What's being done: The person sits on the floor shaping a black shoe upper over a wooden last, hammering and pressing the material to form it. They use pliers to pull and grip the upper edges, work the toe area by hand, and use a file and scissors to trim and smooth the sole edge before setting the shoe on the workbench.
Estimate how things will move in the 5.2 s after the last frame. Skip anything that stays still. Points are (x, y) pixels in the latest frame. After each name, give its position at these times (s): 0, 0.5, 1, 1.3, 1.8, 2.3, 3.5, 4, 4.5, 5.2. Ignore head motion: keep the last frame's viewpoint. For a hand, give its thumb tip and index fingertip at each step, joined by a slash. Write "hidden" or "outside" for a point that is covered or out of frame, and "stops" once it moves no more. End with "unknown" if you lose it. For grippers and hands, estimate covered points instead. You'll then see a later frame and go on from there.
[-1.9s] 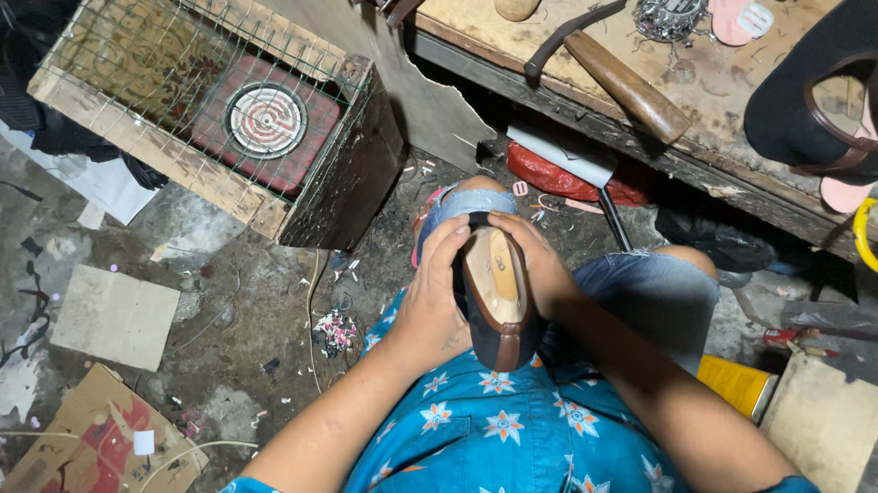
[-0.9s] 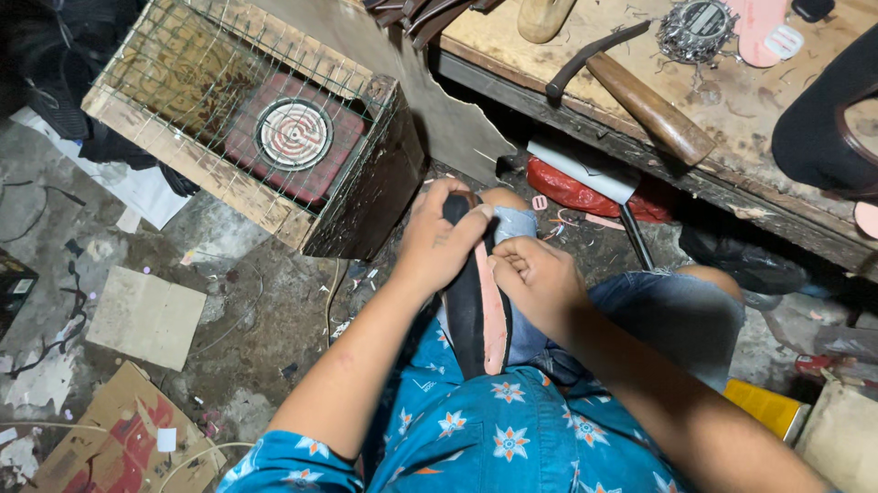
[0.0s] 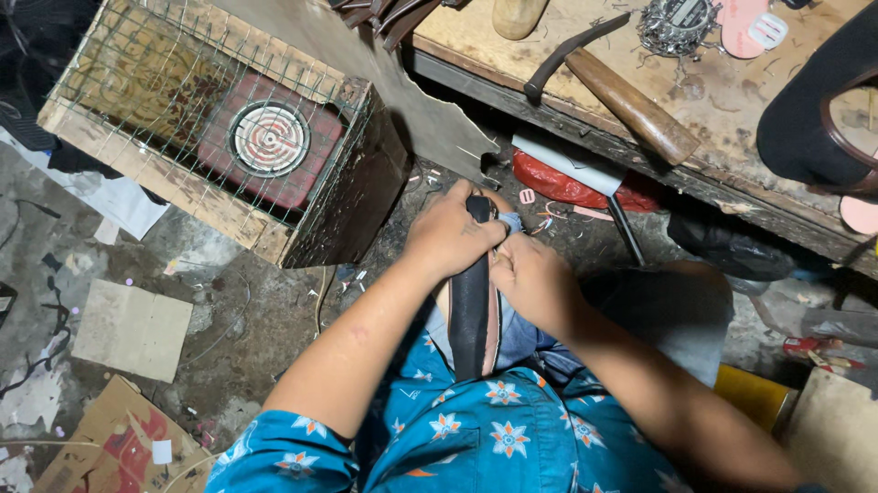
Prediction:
black shoe upper on a wooden last: (473, 292) (471, 291) (472, 285) (463, 293) (439, 300) (434, 310) (469, 316) (478, 244) (456, 275) (420, 311)
left hand: (499, 229)/(473, 196) (493, 225)/(468, 189) (474, 231)/(478, 189) (428, 268)/(462, 202) (435, 320)/(422, 224) (435, 349)/(427, 232) (508, 352)/(478, 265) (516, 272)/(480, 189) (458, 313)/(456, 222) (417, 346)/(391, 289)
right hand: (499, 260)/(508, 259) (497, 260)/(497, 263) (504, 280)/(497, 245) (465, 326)/(464, 230) (435, 333)/(448, 249) (435, 326)/(441, 225) (516, 257)/(494, 280) (512, 156)/(504, 188) (489, 192)/(473, 192) (457, 333)/(432, 260)

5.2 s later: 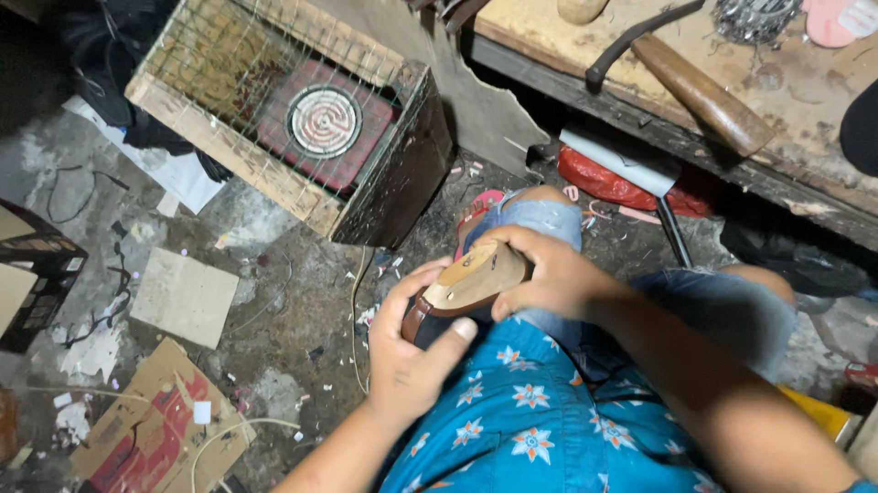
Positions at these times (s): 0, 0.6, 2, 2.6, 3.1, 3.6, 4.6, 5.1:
black shoe upper on a wooden last: (466, 292) (534, 305) (549, 214) (540, 208) (532, 266) (532, 266) (561, 261) (613, 258)
left hand: (464, 322)/(442, 267) (507, 284)/(559, 294) (520, 189)/(566, 185) (501, 196)/(549, 181) (496, 255)/(536, 242) (495, 259)/(531, 247) (479, 212)/(507, 236) (578, 242)/(589, 223)
right hand: (499, 318)/(479, 245) (578, 299)/(549, 261) (598, 274)/(592, 251) (557, 309)/(599, 252) (562, 350)/(586, 304) (585, 299)/(576, 276) (606, 293)/(597, 235) (641, 264)/(643, 235)

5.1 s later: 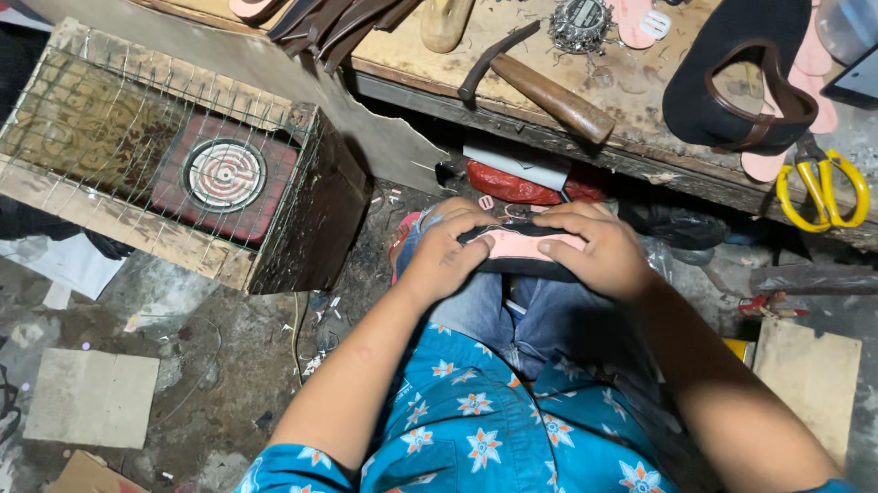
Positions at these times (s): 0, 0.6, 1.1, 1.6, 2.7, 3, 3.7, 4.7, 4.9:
cobbler's hammer with wooden handle: (538, 90) (538, 90) (538, 90) (538, 90) (538, 90) (538, 85) (594, 270) (609, 264) (543, 254)
left hand: (490, 243)/(496, 224) (484, 243)/(487, 230) (483, 247)/(477, 227) (472, 244)/(470, 216) (473, 250)/(481, 232) (475, 243)/(477, 230) (482, 228)/(474, 219) (491, 270)/(479, 219) (492, 269)/(482, 220)
right hand: (550, 251)/(545, 225) (527, 256)/(511, 240) (587, 318)/(596, 296) (599, 378)/(602, 360) (563, 186)/(580, 135) (559, 126)/(578, 94) (579, 306)/(602, 276) (563, 289)/(570, 277) (549, 291)/(561, 279)

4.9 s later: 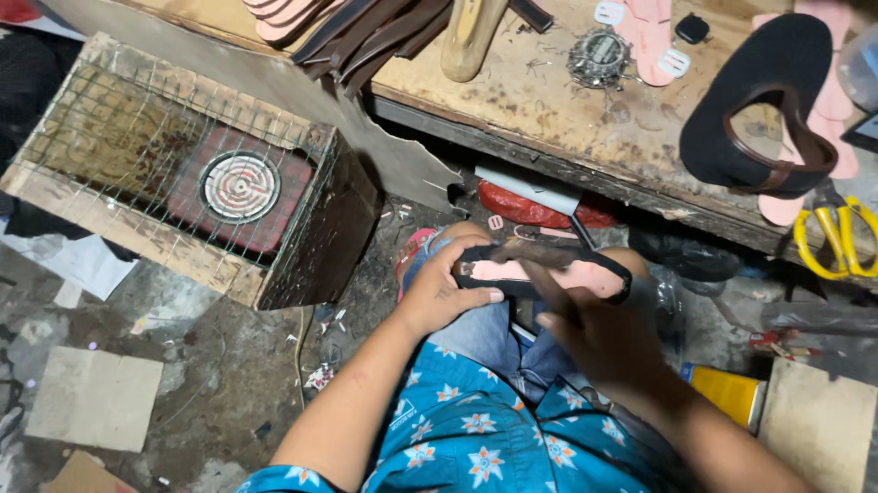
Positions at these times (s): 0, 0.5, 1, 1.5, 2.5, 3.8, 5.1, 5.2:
black shoe upper on a wooden last: (543, 274) (540, 273) (545, 274) (542, 277) (439, 262) (423, 248) (409, 316) (411, 316)
cobbler's hammer with wooden handle: (551, 290) (576, 308) (550, 295) (603, 305) (585, 264) (534, 286) (554, 226) (584, 186)
left hand: (500, 300)/(492, 250) (498, 297)/(492, 247) (498, 298)/(492, 249) (497, 294)/(491, 250) (432, 285)/(420, 213) (442, 291)/(400, 194) (368, 207)/(400, 218) (355, 219)/(415, 233)
right hand: (556, 324)/(568, 313) (523, 316)/(539, 298) (545, 324)/(565, 312) (581, 327)/(587, 320) (581, 295)/(560, 269) (533, 319)/(522, 278) (539, 261)/(559, 246) (577, 218)/(601, 180)

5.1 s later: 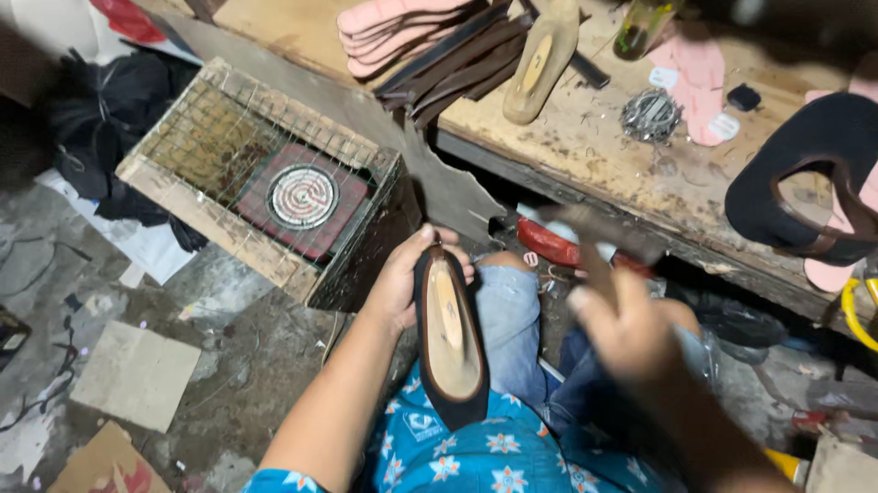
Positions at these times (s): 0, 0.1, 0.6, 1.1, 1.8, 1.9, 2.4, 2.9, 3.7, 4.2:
black shoe upper on a wooden last: (450, 336) (451, 335) (460, 296) (560, 333) (505, 306) (506, 306) (509, 298) (494, 270) (487, 278) (509, 289)
cobbler's hammer with wooden handle: (598, 267) (630, 234) (669, 192) (670, 210) stops
left hand: (426, 230)/(452, 244) (412, 239)/(464, 259) (435, 261)/(463, 253) (518, 279)/(596, 312) (460, 270)/(526, 281) (461, 270)/(528, 281) (471, 252)/(534, 271) (459, 227)/(508, 238) (461, 250)/(503, 242) (482, 253)/(529, 260)
right hand: (580, 299)/(600, 288) (620, 263)/(646, 230) (638, 251)/(666, 218) (605, 236)/(579, 243) (647, 460)/(658, 453) (652, 481)/(657, 463) outside outside (521, 334)/(539, 333) (525, 346)/(556, 321)

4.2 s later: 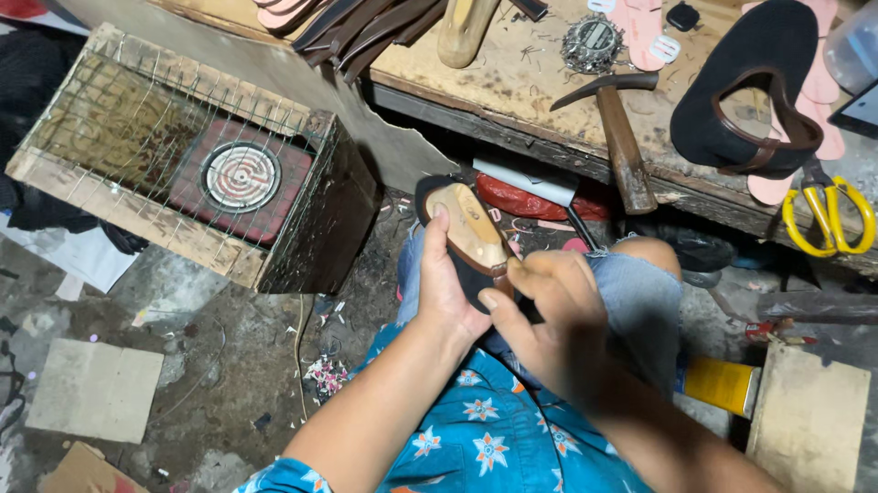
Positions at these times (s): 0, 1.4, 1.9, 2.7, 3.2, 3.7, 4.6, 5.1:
black shoe upper on a wooden last: (466, 240) (468, 217) (475, 225) (473, 237) (477, 242) (478, 254) (477, 263) (470, 261)
left hand: (436, 207)/(486, 208) (427, 195)/(476, 201) (424, 195)/(497, 210) (422, 208)/(491, 218) (427, 219)/(485, 212) (441, 227)/(487, 221) (497, 277)/(465, 153) (462, 234)/(411, 167)
right hand: (487, 295)/(514, 264) (525, 276)/(517, 256) (526, 276)/(516, 263) (523, 279)/(510, 269) (515, 303)/(543, 234) (488, 307)/(502, 231) (513, 249)/(509, 193) (516, 319)/(501, 303)

